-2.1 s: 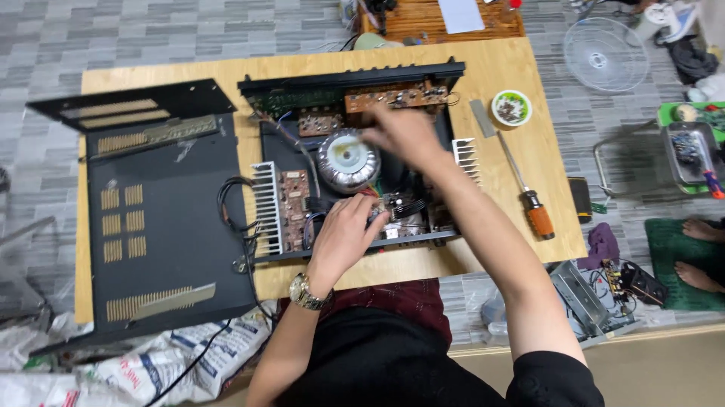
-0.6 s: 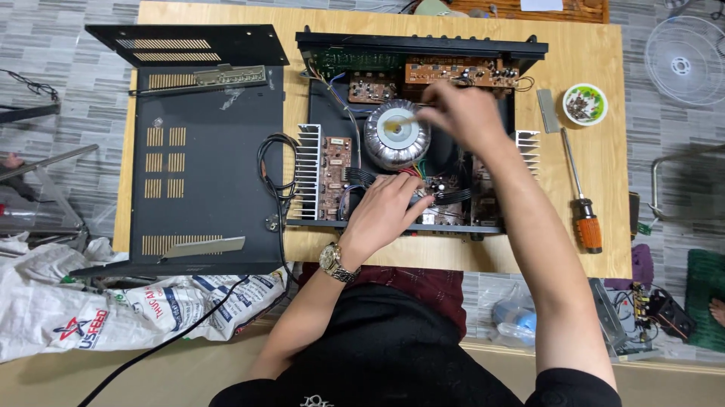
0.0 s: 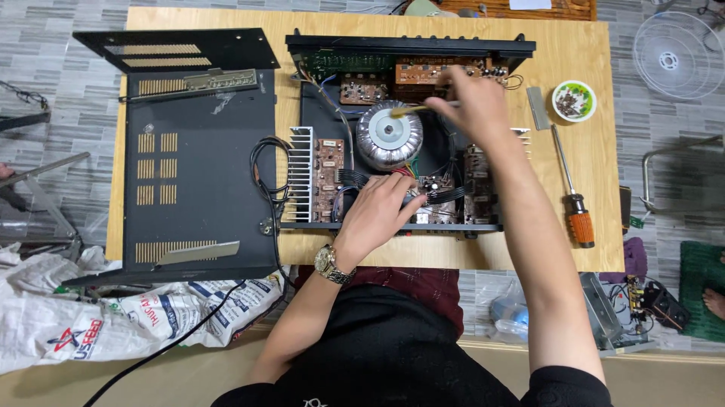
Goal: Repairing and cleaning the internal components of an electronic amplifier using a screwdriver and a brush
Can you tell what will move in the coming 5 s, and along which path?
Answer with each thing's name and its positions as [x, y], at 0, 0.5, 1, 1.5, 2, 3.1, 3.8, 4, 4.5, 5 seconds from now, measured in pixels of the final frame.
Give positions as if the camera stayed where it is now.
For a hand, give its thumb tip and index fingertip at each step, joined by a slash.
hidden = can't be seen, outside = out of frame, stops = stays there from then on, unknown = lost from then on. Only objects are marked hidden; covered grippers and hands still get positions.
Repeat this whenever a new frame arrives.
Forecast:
small yellow-bristled brush: [417, 109] [417, 107] [406, 110] [411, 130] [420, 120] [424, 113] [406, 115] [394, 141] [401, 133] [402, 134]
right hand: [426, 107]/[440, 87] [428, 105]/[441, 85] [425, 95]/[432, 96] [431, 108]/[434, 97] [441, 102]/[445, 88] [448, 95]/[451, 88] [432, 101]/[431, 90] [414, 122]/[419, 110] [420, 116]/[424, 103] [423, 117]/[427, 105]

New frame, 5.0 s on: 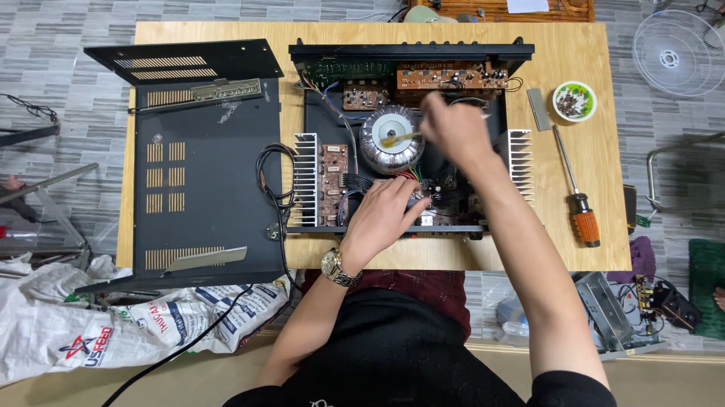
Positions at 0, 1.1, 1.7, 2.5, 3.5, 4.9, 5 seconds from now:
small yellow-bristled brush: [406, 137] [393, 127] [398, 135] [406, 124] [402, 123] [399, 126] [398, 136]
right hand: [426, 119]/[430, 108] [410, 107]/[417, 101] [418, 113]/[422, 108] [427, 106]/[433, 100] [418, 107]/[426, 100] [419, 107]/[425, 97] [414, 115]/[419, 104]

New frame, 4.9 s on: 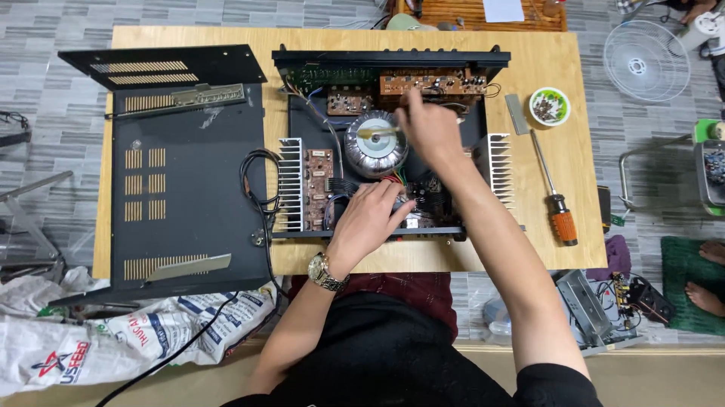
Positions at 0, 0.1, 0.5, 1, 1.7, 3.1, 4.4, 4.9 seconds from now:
small yellow-bristled brush: [383, 131] [381, 141] [383, 140] [384, 112] [385, 115] [379, 122] [373, 117] [366, 119]
right hand: [402, 112]/[408, 102] [397, 120]/[402, 110] [402, 115]/[405, 108] [398, 113]/[409, 108] [397, 119]/[409, 113] [399, 126]/[400, 122] [392, 123]/[388, 113] [386, 126]/[387, 116]

